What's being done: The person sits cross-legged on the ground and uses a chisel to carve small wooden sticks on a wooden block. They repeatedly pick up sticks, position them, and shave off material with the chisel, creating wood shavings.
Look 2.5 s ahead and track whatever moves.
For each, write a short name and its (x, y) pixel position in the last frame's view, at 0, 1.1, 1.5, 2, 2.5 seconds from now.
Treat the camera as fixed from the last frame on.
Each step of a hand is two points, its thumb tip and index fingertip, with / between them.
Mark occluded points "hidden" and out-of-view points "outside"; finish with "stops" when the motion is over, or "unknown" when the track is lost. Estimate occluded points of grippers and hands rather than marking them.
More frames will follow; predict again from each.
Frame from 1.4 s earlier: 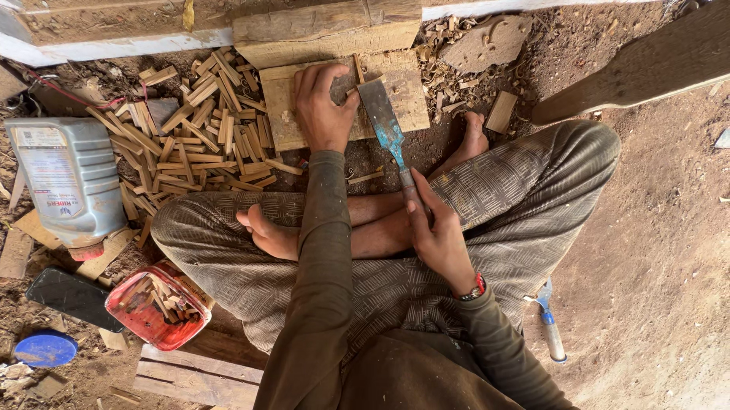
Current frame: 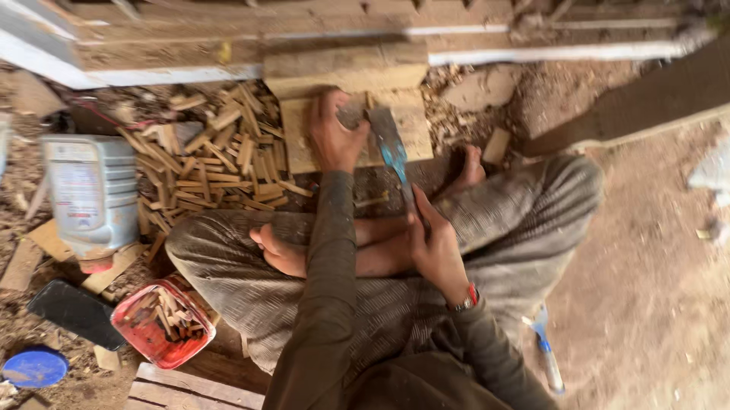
chisel with blue-painted blade: (398, 167) (497, 184) (505, 193) (471, 201) (487, 198)
small wooden stick: (368, 105) (400, 222) (414, 235) hidden hidden
left hand: (363, 119)/(347, 102) (389, 214)/(392, 193) (404, 232)/(403, 215) (136, 330)/(133, 322) (205, 223)/(177, 219)
right hand: (409, 206)/(411, 176) (424, 236)/(449, 212) (430, 245)/(461, 211) (427, 243)/(444, 235) (447, 239)/(464, 234)

